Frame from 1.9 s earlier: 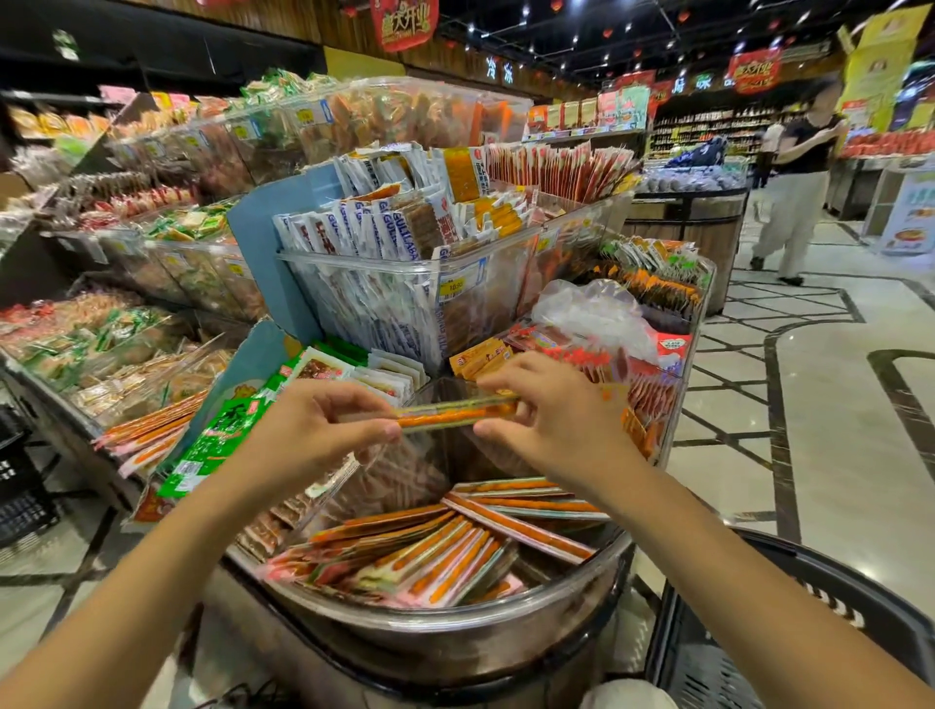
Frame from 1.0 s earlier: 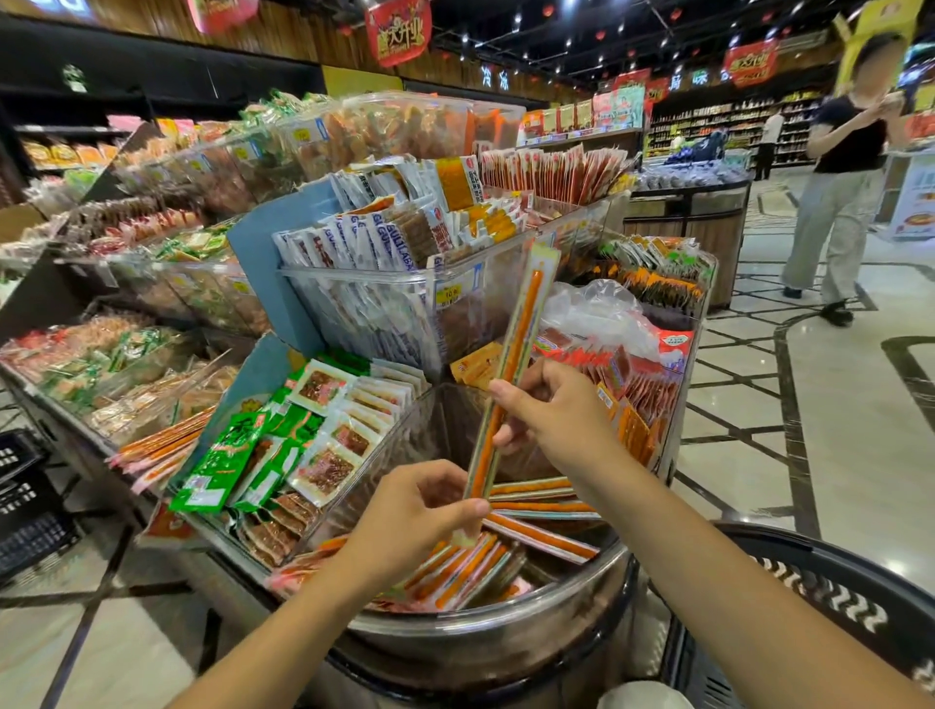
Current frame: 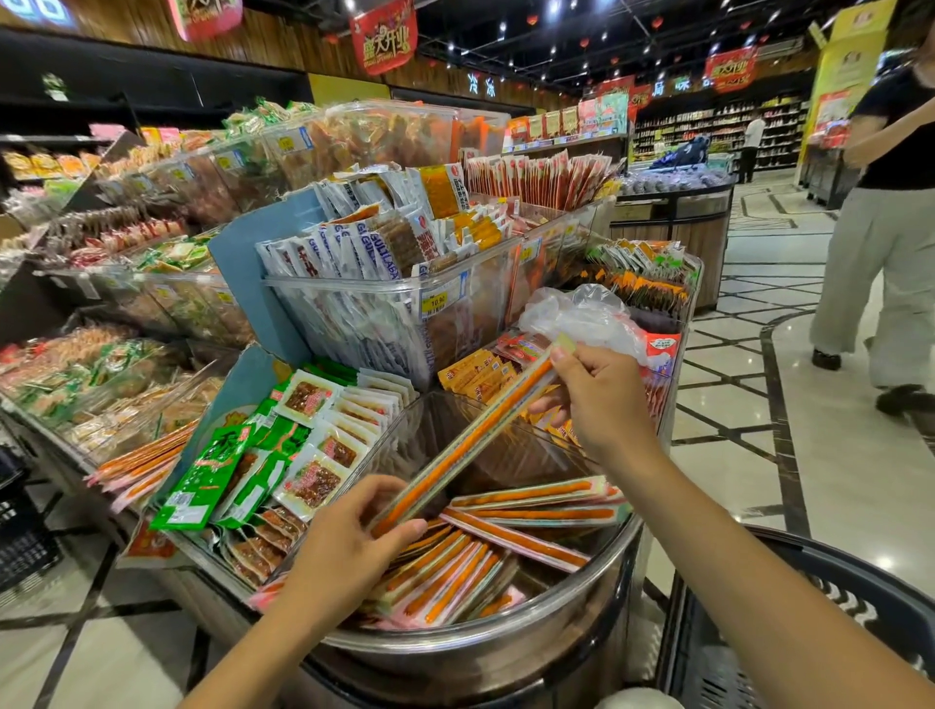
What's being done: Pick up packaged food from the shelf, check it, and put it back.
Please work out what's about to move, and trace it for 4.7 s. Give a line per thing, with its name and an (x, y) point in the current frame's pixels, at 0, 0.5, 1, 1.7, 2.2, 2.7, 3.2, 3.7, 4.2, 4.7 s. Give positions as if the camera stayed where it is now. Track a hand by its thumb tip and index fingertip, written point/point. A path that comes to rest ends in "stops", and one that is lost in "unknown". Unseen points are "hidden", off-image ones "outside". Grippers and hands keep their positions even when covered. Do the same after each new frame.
orange snack stick in yellow-green wrapper: (470, 440) (515, 450) (544, 475) (517, 496) stops
orange snack stick in light teal wrapper: hidden hidden hidden hidden hidden hidden (432, 479) (471, 452) (491, 428) (485, 423)
left hand: (425, 523)/(418, 500) (441, 482)/(444, 463) (469, 474)/(473, 479) (452, 474)/(464, 451) (361, 468)/(360, 448) (360, 465)/(361, 445) (361, 465)/(363, 445) (392, 470)/(393, 454) (450, 511)/(457, 516) (443, 505)/(453, 508)
right hand: (557, 349)/(543, 383) (567, 413)/(576, 403) (584, 462)/(598, 463) (561, 459)/(575, 453) (412, 533)/(402, 517) (378, 561)/(367, 547) (427, 452)/(422, 438) (455, 375)/(481, 399) (541, 325)/(506, 376) (498, 375)/(494, 388)

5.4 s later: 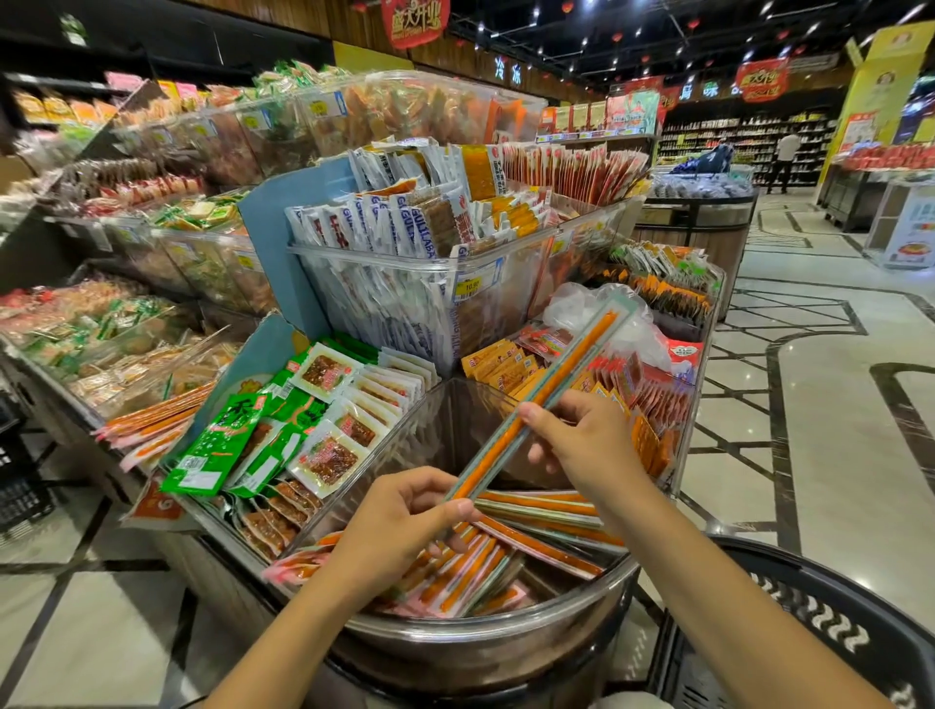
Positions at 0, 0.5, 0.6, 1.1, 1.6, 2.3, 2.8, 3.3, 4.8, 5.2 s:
orange snack stick in light teal wrapper: (539, 399) (520, 444) (517, 448) (550, 408) (555, 416) (522, 440) (570, 464) (572, 492) (551, 495) (551, 495)
left hand: (469, 500)/(472, 494) (425, 481)/(431, 483) (424, 472)/(426, 471) (453, 450)/(452, 437) (488, 500)/(488, 500) (444, 487)/(446, 456) (491, 471)/(501, 450) (494, 483)/(504, 483) (388, 454)/(383, 417) (387, 455)/(385, 417)
right hand: (524, 405)/(525, 427) (482, 449)/(473, 418) (476, 455)/(470, 431) (538, 380)/(552, 393) (568, 380)/(575, 387) (625, 383)/(604, 419) (633, 438)/(635, 442) (615, 478)/(628, 464) (428, 579)/(408, 560) (421, 570)/(411, 554)

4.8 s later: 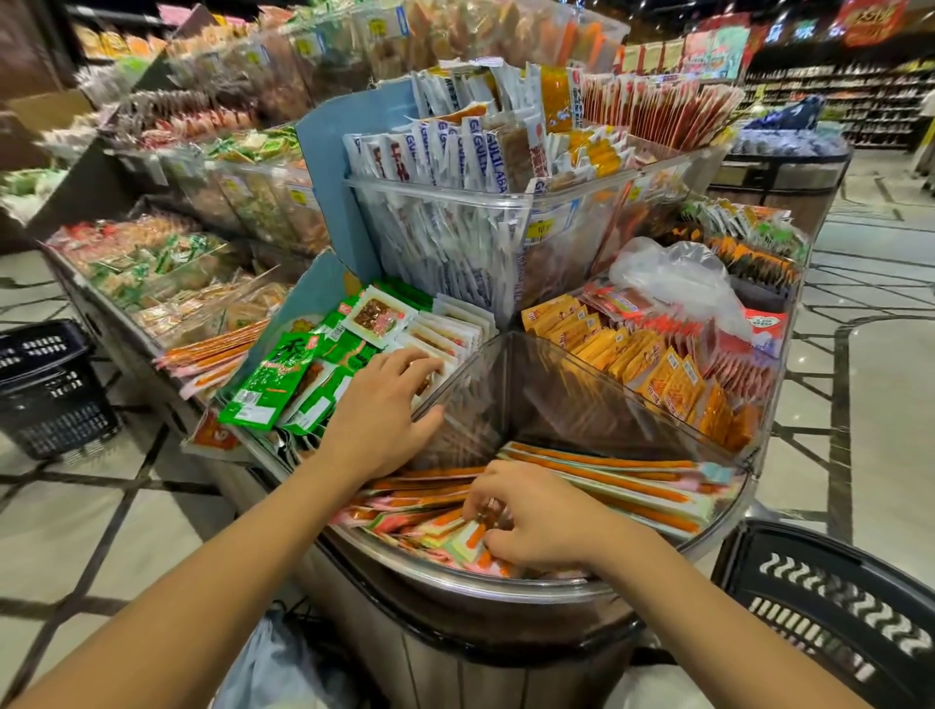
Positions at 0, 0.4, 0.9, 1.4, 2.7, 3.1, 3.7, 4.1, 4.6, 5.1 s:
orange snack stick in pale yellow wrapper: hidden hidden (571, 411) (612, 417) (618, 357) (608, 346) (593, 370) (650, 343) (612, 398) (613, 411)
left hand: (443, 404)/(438, 366) (442, 406)/(440, 367) (445, 404)/(442, 364) (581, 486)/(581, 456) (573, 480)/(567, 471) (560, 459)/(554, 467) (490, 373)/(482, 373) (574, 473)/(571, 445) (520, 469)/(517, 462) (522, 451)/(531, 422)
right hand: (481, 535)/(460, 514) (476, 526)/(467, 509) (569, 357)/(586, 356) (668, 280)/(651, 330) (607, 364)/(607, 377) (571, 404)/(602, 426) (574, 378)/(578, 373) (642, 331)/(658, 342) (704, 309)/(692, 314) (728, 353)/(699, 344)

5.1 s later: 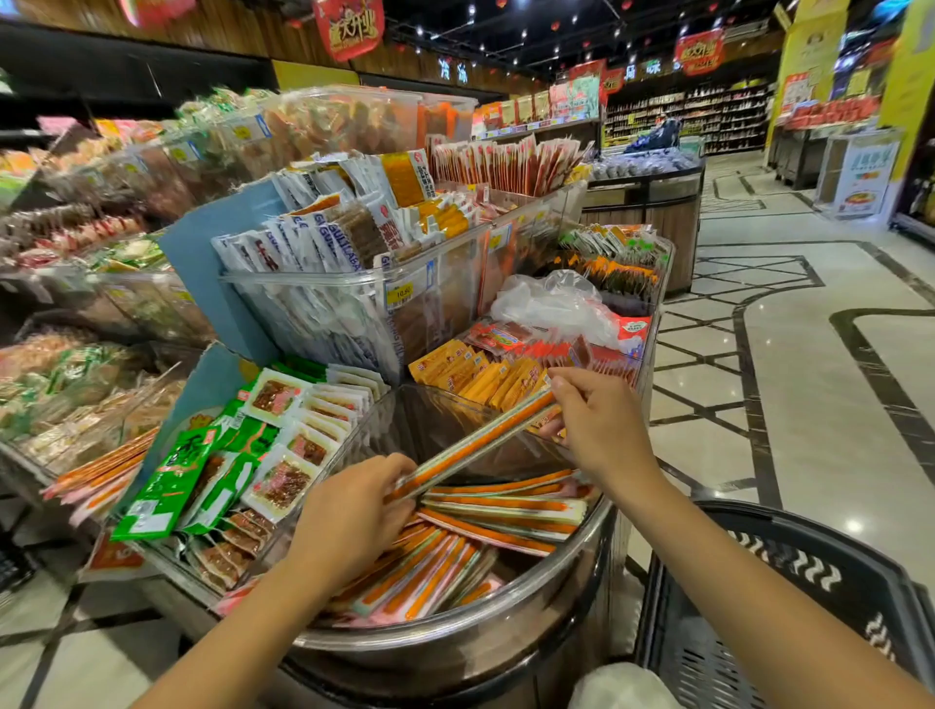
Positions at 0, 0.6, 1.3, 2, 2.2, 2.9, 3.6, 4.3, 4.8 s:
orange snack stick in pale yellow wrapper: (475, 443) (515, 463) (501, 482) stops
orange snack stick in yellow-green wrapper: hidden hidden hidden hidden hidden hidden (357, 584) (417, 426) (439, 409)
left hand: (416, 496)/(420, 467) (452, 471)/(448, 473) (441, 466)/(452, 449) (342, 469)/(334, 434) (342, 470)/(335, 433) (341, 467)/(333, 431) (340, 466)/(333, 433) (353, 464)/(346, 431) (432, 490)/(430, 512)
right hand: (559, 372)/(541, 368) (538, 454)/(551, 444) (535, 446)/(550, 433) (379, 568)/(354, 562) (378, 565)/(342, 559) (354, 586)/(338, 581) (343, 588)/(321, 581) (398, 385)/(421, 385) (443, 312)/(458, 370)

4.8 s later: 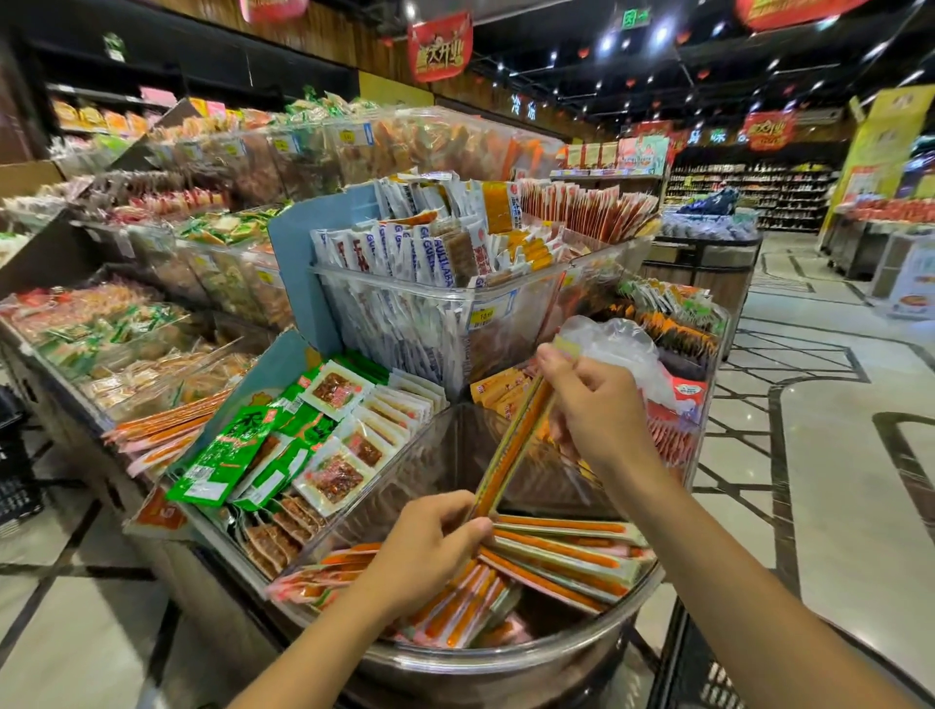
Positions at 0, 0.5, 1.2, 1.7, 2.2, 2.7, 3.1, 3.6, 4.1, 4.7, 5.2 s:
orange snack stick in yellow-green wrapper: (517, 439) (514, 430) (512, 441) (545, 416) (533, 445) (542, 416) (544, 441) (552, 460) (571, 490) (584, 523) (546, 523)
left hand: (491, 517)/(485, 539) (486, 517)/(493, 534) (491, 536)/(489, 522) (469, 514)/(477, 509) (427, 440)/(435, 436) (500, 520)/(500, 503) (491, 527)/(498, 529) (484, 516)/(483, 500) (466, 493)/(482, 490) (492, 509)/(506, 509) (442, 446)/(449, 431)
right hand: (546, 345)/(548, 404) (507, 407)/(512, 432) (494, 465)/(510, 495) (500, 460)/(535, 471) (491, 448)/(489, 419) (542, 397)/(560, 408) (587, 364)/(586, 381) (629, 389)/(612, 427) (606, 481)/(621, 477) (621, 513)/(636, 520) (557, 492)/(564, 485)

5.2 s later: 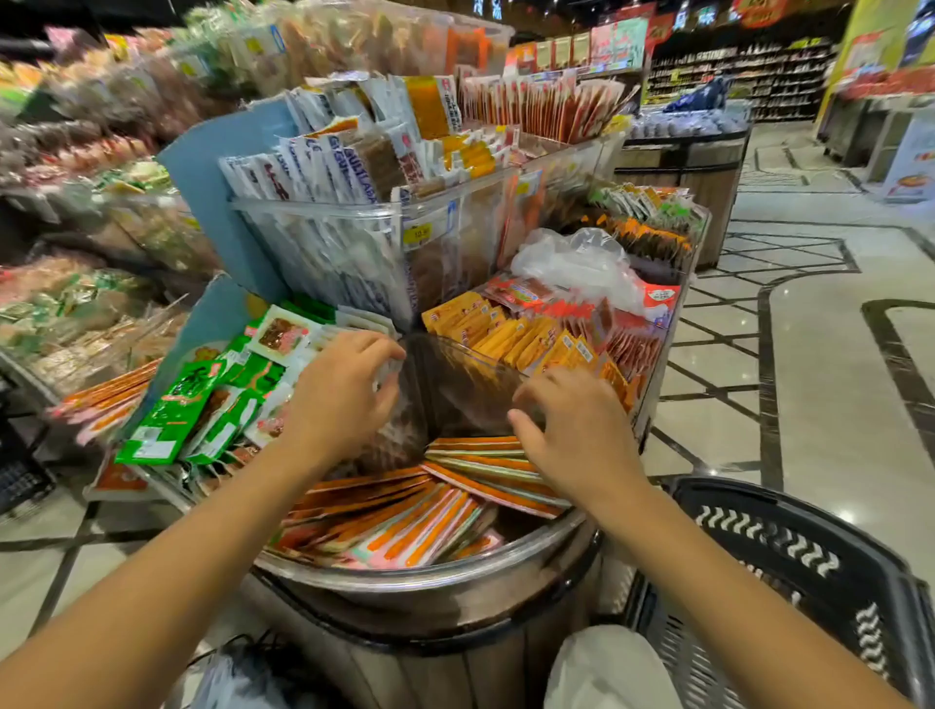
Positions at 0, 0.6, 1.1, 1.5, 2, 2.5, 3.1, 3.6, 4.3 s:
orange snack stick in pink wrapper: hidden hidden hidden (326, 502) (420, 390) (438, 429) (439, 434) (468, 362) (456, 300)
left hand: (392, 379)/(398, 362) (340, 406)/(328, 375) (341, 403)/(328, 374) (340, 406)/(331, 377) (347, 399)/(339, 390) (419, 301)/(429, 292) (438, 302)/(448, 291) (427, 323)/(432, 313) (381, 379)/(386, 372)
right hand: (510, 410)/(518, 402) (358, 489)/(329, 481) (342, 498)/(324, 487) (328, 496)/(315, 482) (409, 317)/(413, 305) (430, 301)/(432, 321) (458, 287)/(446, 319) (459, 316)/(458, 334) (439, 356)/(424, 316)

